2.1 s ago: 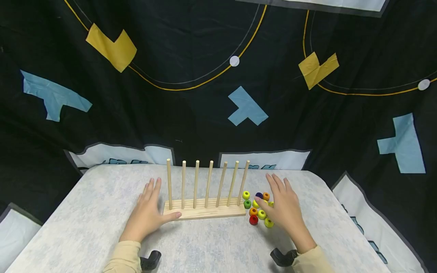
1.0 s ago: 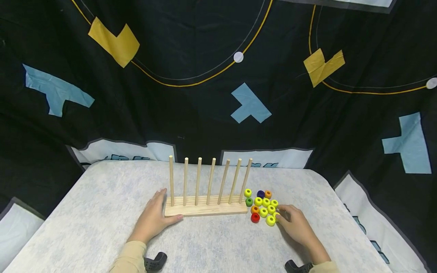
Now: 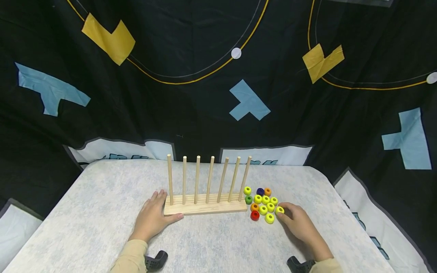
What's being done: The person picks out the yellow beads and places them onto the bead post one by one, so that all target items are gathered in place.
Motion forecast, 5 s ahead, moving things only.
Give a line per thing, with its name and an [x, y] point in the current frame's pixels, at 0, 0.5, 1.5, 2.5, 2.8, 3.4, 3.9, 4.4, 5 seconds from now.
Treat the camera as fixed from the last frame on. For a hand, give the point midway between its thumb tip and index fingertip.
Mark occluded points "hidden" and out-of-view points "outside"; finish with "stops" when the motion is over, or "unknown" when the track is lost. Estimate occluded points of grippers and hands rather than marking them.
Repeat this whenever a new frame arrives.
yellow bead: [280, 210] [279, 189] [249, 143] [182, 146] [172, 150] [170, 153] [169, 155] [169, 157] [173, 201]
right hand: [271, 207] [271, 186] [241, 144] [175, 147] [165, 151] [162, 153] [163, 156] stops

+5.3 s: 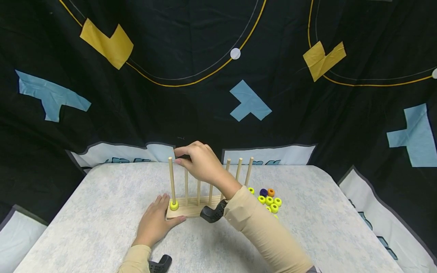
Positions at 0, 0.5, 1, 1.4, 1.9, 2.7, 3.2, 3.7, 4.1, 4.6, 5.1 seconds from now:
yellow bead: [274, 218] [274, 218] [274, 218] [274, 218] [274, 218] [274, 218] [273, 218] [274, 218] [276, 218] [277, 203] [279, 177]
right hand: [170, 157] [185, 153] [208, 159] [222, 169] [246, 185] [266, 205] [263, 214] [263, 219] [264, 218] [266, 202] [268, 177]

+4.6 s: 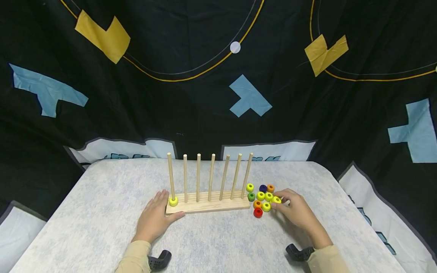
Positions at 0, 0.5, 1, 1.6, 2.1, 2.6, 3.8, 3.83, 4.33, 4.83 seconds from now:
yellow bead: [277, 200] [278, 174] [269, 156] [255, 141] [238, 137] [215, 138] [175, 146] [174, 146] [169, 150] [169, 153]
right hand: [266, 198] [268, 174] [259, 156] [246, 142] [229, 137] [206, 139] [166, 148] [166, 148] [161, 150] [161, 153]

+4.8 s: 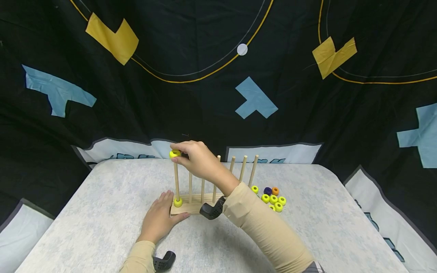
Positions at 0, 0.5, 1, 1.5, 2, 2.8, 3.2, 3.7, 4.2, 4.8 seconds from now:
yellow bead: [175, 154] [175, 155] [175, 156] [175, 157] [178, 197] stops
right hand: [167, 154] [167, 155] [168, 157] [169, 157] [172, 155] [201, 173] [223, 191] [264, 200] [278, 202] [274, 196]

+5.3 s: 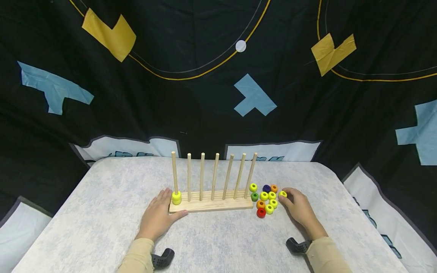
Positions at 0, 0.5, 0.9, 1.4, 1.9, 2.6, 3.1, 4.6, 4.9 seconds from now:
yellow bead: [283, 194] [291, 178] [286, 163] [270, 145] [240, 137] [194, 141] [175, 143] [172, 151] [172, 152]
right hand: [275, 192] [282, 176] [277, 163] [260, 148] [232, 139] [185, 145] [167, 146] [166, 152] [167, 153]

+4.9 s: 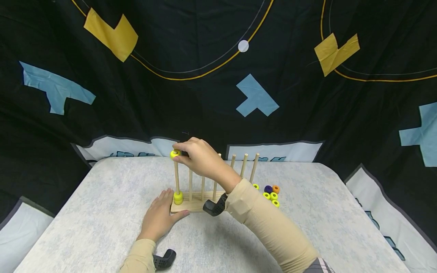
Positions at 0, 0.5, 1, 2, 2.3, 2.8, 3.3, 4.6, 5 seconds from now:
yellow bead: [175, 154] [180, 191] stops
yellow bead: [276, 203] [276, 203] [276, 203] [276, 203] [276, 203] [276, 203] [276, 203] [281, 195] [279, 173]
right hand: [169, 154] [172, 153] [174, 154] [225, 204] [249, 203] [271, 200] [269, 200] [272, 193] [270, 171]

